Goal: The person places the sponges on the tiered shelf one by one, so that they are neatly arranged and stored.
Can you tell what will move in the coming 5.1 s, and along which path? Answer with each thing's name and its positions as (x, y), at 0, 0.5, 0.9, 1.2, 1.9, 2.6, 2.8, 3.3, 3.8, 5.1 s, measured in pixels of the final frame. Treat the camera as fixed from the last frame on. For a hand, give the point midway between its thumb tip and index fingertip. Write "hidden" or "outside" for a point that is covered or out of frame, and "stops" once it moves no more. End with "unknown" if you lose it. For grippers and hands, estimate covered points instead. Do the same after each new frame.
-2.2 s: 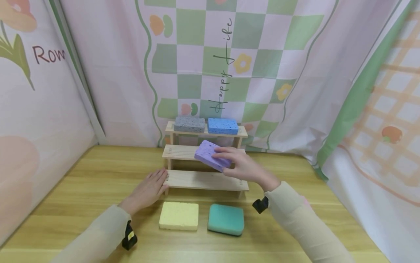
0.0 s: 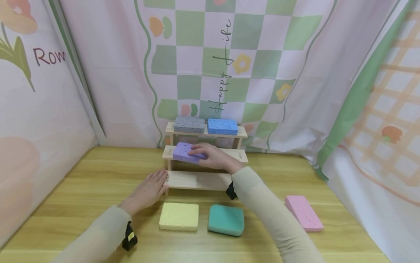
right hand: (202, 158) (202, 154) (202, 154) (202, 153) (202, 154) (215, 150) (221, 150) (238, 153) (257, 160) (295, 189)

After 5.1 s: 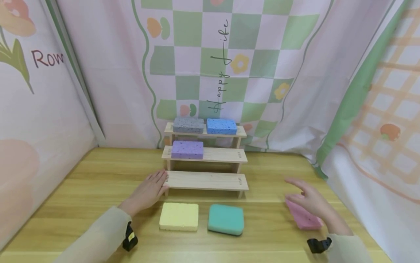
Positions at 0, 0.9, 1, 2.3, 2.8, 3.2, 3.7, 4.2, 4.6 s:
pink sponge: (303, 214) (302, 212) (302, 212) (297, 200) (291, 187) (283, 177) (268, 163) (252, 154) (239, 150)
right hand: (294, 187) (303, 207) (303, 209) (306, 203) (300, 191) (293, 183) (280, 168) (262, 160) (249, 155)

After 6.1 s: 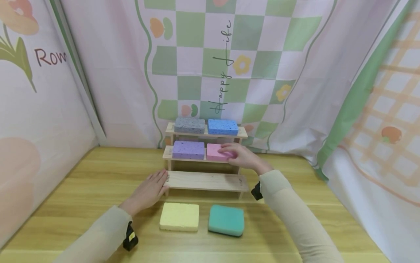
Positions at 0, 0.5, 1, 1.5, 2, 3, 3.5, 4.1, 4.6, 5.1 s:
right hand: (232, 156) (232, 156) (232, 155) (235, 154) (238, 156) (237, 181) (236, 199) (234, 220) (238, 226) (240, 225)

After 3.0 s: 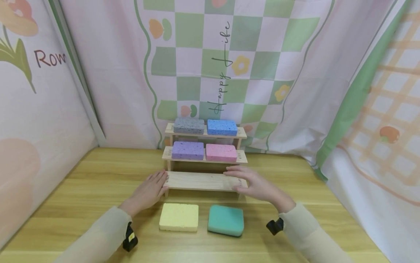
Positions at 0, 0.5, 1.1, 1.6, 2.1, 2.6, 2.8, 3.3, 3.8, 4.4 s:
teal sponge: (226, 221) (226, 221) (226, 221) (226, 220) (228, 220) (229, 215) (229, 212) (229, 202) (220, 193) (206, 188)
right hand: (237, 181) (235, 199) (233, 220) (237, 226) (240, 225) (241, 221) (242, 218) (243, 207) (234, 199) (218, 193)

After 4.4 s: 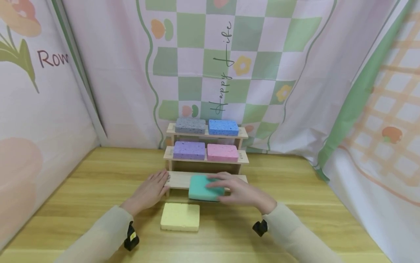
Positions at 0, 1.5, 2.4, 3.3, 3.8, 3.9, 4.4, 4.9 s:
teal sponge: (207, 188) (187, 176) stops
right hand: (219, 192) (198, 180) (198, 179) (202, 195) (198, 213) (197, 216) (196, 224) (197, 224)

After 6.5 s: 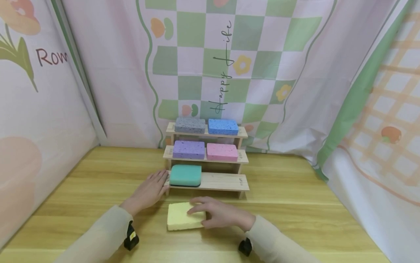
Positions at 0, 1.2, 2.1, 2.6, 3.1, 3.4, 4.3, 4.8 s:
yellow sponge: (186, 216) (201, 203) (216, 182) (221, 178) stops
right hand: (204, 218) (220, 206) (234, 187) (238, 183) stops

